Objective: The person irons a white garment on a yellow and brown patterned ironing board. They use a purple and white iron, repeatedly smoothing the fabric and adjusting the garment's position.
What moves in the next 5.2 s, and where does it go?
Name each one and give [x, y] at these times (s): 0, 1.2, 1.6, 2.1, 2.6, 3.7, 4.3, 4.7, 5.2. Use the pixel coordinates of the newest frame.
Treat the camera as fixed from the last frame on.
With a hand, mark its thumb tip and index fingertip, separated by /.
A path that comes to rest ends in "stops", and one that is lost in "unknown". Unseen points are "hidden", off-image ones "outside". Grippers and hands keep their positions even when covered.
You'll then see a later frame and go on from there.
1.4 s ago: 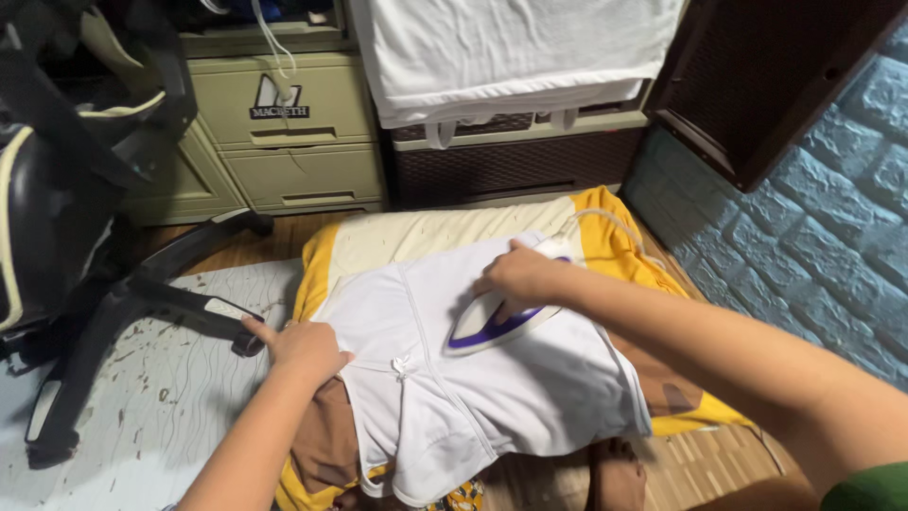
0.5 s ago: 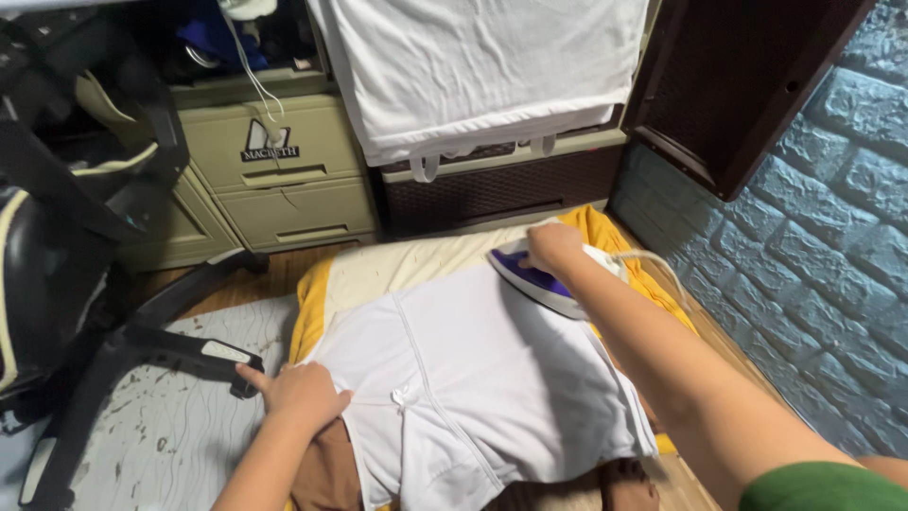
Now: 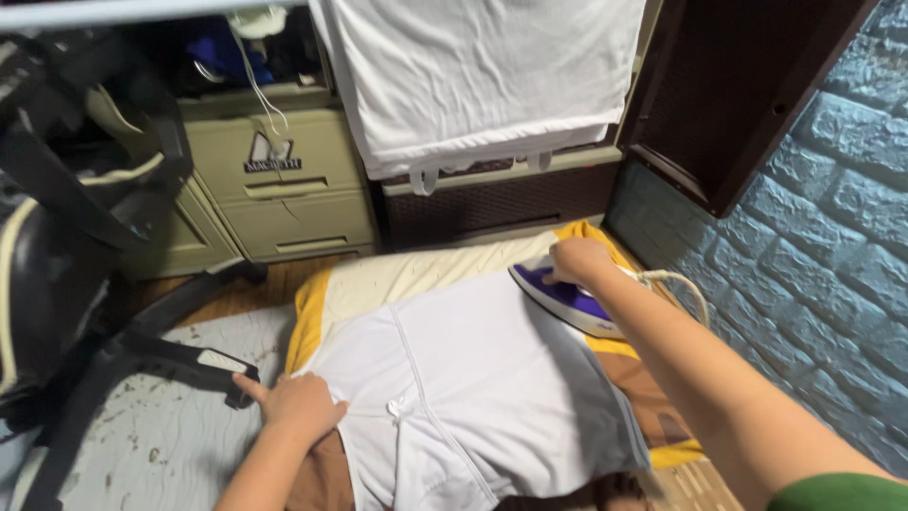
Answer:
purple and white iron: [573, 294] [471, 315] [463, 328] [472, 319] [391, 348] [366, 360] [379, 361] [375, 362] [447, 336]
white camisole with a small bow: [475, 390] [477, 403] [467, 409] [471, 398] [455, 396] [459, 397] [454, 399] [459, 399] [470, 397]
left hand: [341, 407]/[315, 405] [342, 367]/[316, 377] [327, 387]/[303, 379] [329, 393]/[308, 373] [305, 378]/[283, 377] [286, 385]/[280, 386] [277, 385]/[276, 382] [275, 383]/[270, 378] [340, 344]/[324, 342]
right hand: [545, 287]/[557, 259] [455, 320]/[444, 289] [439, 325]/[444, 297] [456, 325]/[446, 296] [369, 355]/[368, 322] [349, 372]/[341, 340] [365, 376]/[359, 345] [349, 372]/[352, 342] [418, 336]/[425, 309]

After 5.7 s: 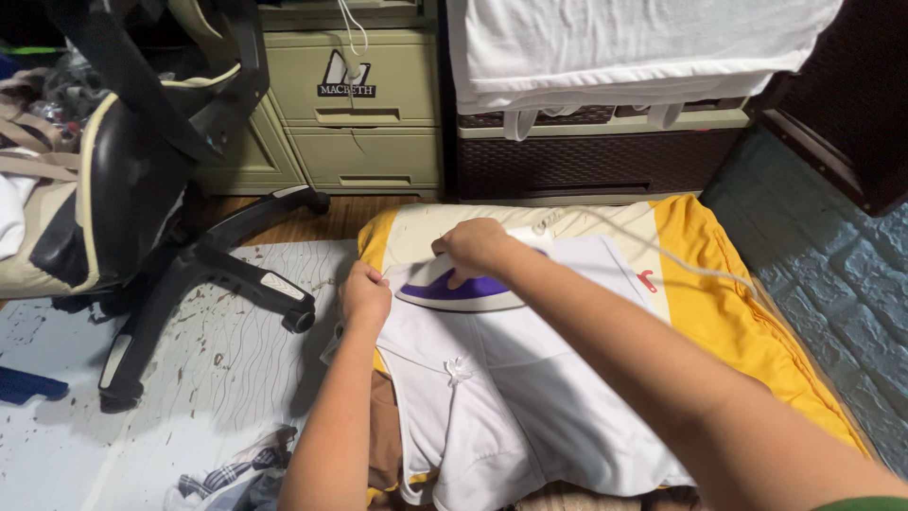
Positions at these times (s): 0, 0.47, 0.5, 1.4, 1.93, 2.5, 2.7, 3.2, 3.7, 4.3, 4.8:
purple and white iron: [468, 280] [476, 278] [479, 279] [614, 279] [680, 256] [589, 314] [631, 284] [581, 291] [561, 278] [540, 284] [533, 281]
white camisole with a small bow: [525, 369] [528, 365] [529, 366] [546, 382] [542, 365] [543, 371] [544, 368] [545, 379] [543, 377] [533, 372] [522, 372]
left hand: [384, 281]/[376, 279] [381, 299]/[365, 296] [378, 299]/[362, 296] [421, 306]/[419, 283] [435, 333]/[418, 290] [437, 353]/[420, 289] [430, 359]/[418, 289] [391, 345]/[388, 321] [394, 350]/[378, 345] [404, 355]/[382, 341] [402, 363]/[376, 349]
right hand: [455, 289]/[444, 256] [455, 281]/[453, 247] [455, 278]/[459, 246] [589, 285]/[584, 247] [635, 254]/[635, 218] [568, 329]/[545, 291] [613, 298]/[594, 261] [551, 292]/[554, 257] [531, 275]/[531, 236] [516, 282]/[521, 252] [508, 272]/[522, 250]

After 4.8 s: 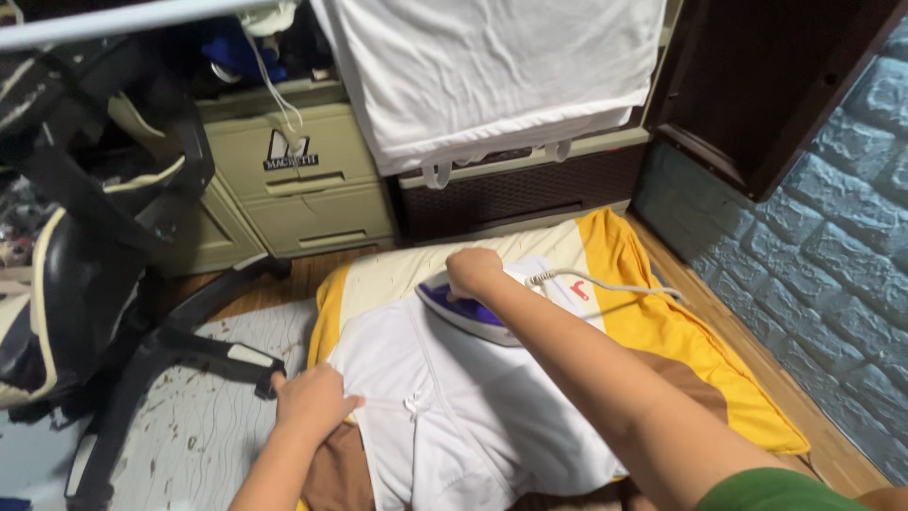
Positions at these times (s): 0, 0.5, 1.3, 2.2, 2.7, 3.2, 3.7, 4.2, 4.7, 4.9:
purple and white iron: [471, 305] [599, 288] [642, 239] [648, 231] stops
white camisole with a small bow: [475, 390] [494, 384] [492, 378] [482, 381] [477, 383] [483, 389] [450, 299] [452, 319] [464, 318] [470, 322]
left hand: [361, 402]/[336, 393] [368, 395]/[338, 383] [365, 393]/[340, 381] [354, 366]/[330, 341] [353, 356]/[360, 335] [345, 365]/[367, 347] [317, 232]/[329, 211] [406, 384]/[379, 374] [388, 393]/[379, 383] [385, 411]/[373, 403]
right hand: [452, 300]/[462, 278] [569, 276]/[589, 253] [639, 254]/[666, 244] [562, 307]/[573, 287] [534, 289]/[541, 261] [546, 297]/[537, 286] [528, 179]/[529, 179] [573, 326]/[584, 316] [622, 302]/[618, 303] [653, 314]/[644, 313]

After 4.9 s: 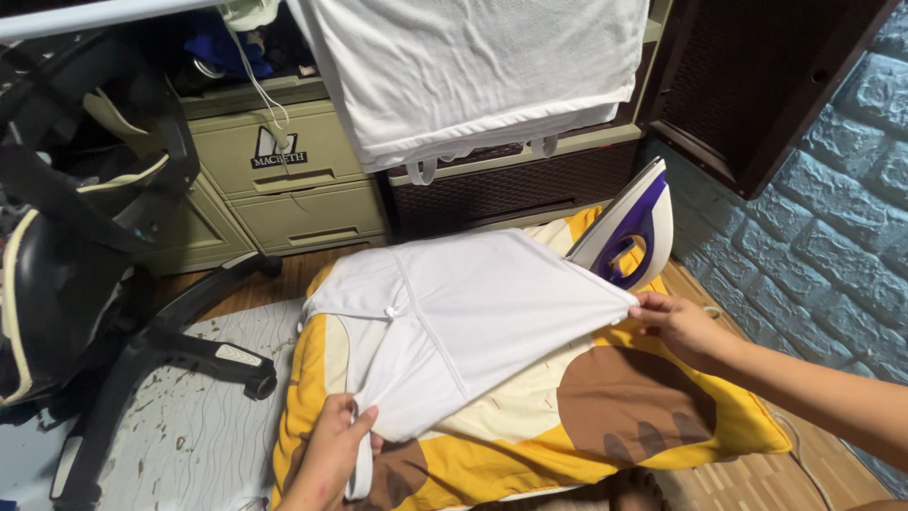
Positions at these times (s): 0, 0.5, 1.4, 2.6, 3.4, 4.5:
left hand: [374, 410]/[363, 403] [371, 428]/[344, 418] [351, 316]/[323, 303] [344, 311]/[338, 304] [347, 306]/[342, 299] [338, 294]/[335, 303]
right hand: [635, 309]/[626, 309] [629, 352]/[623, 328] [526, 239]/[527, 246] [527, 222]/[530, 226] [531, 234]/[538, 240] [532, 220]/[540, 222]

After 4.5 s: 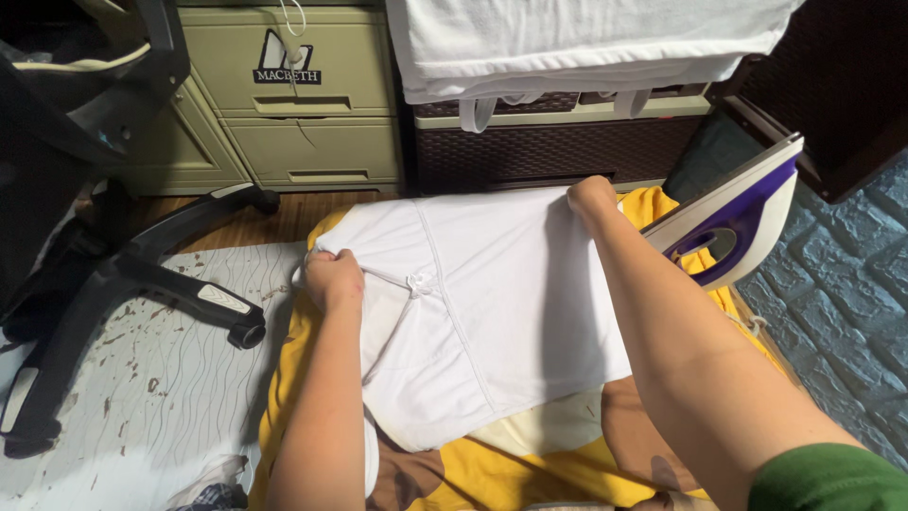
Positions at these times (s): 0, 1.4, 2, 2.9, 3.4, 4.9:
left hand: [343, 250]/[339, 260] [584, 285]/[592, 259] [453, 302]/[423, 268] [377, 390]/[343, 362] [283, 390]/[242, 353] [394, 459]/[405, 443]
right hand: [577, 195]/[583, 199] [654, 341]/[645, 311] [523, 249]/[565, 220] [652, 387]/[633, 350] [700, 246]/[732, 245] [663, 358]/[642, 342]

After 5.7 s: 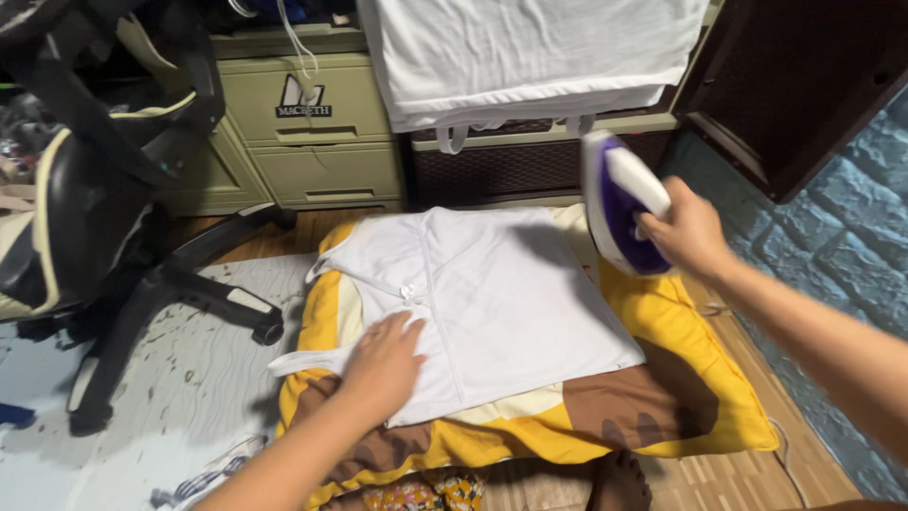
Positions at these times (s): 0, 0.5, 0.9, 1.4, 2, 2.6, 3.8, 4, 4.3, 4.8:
purple and white iron: [627, 206] [521, 292] [535, 317] [548, 354] [508, 341] [425, 358] [422, 348] [441, 369] [442, 376] [442, 362]
left hand: [423, 359]/[419, 322] [402, 417]/[354, 354] [400, 419]/[350, 354] [398, 418]/[348, 354] [365, 391]/[333, 355] [326, 369]/[326, 361] [320, 370]/[314, 364] stops
right hand: [633, 218]/[652, 199] [488, 280]/[503, 253] [507, 316]/[515, 285] [536, 365]/[523, 326] [491, 351]/[483, 308] [404, 373]/[402, 333] [419, 367]/[384, 339] [441, 385]/[417, 351] [444, 396]/[420, 365] [437, 385]/[424, 348]

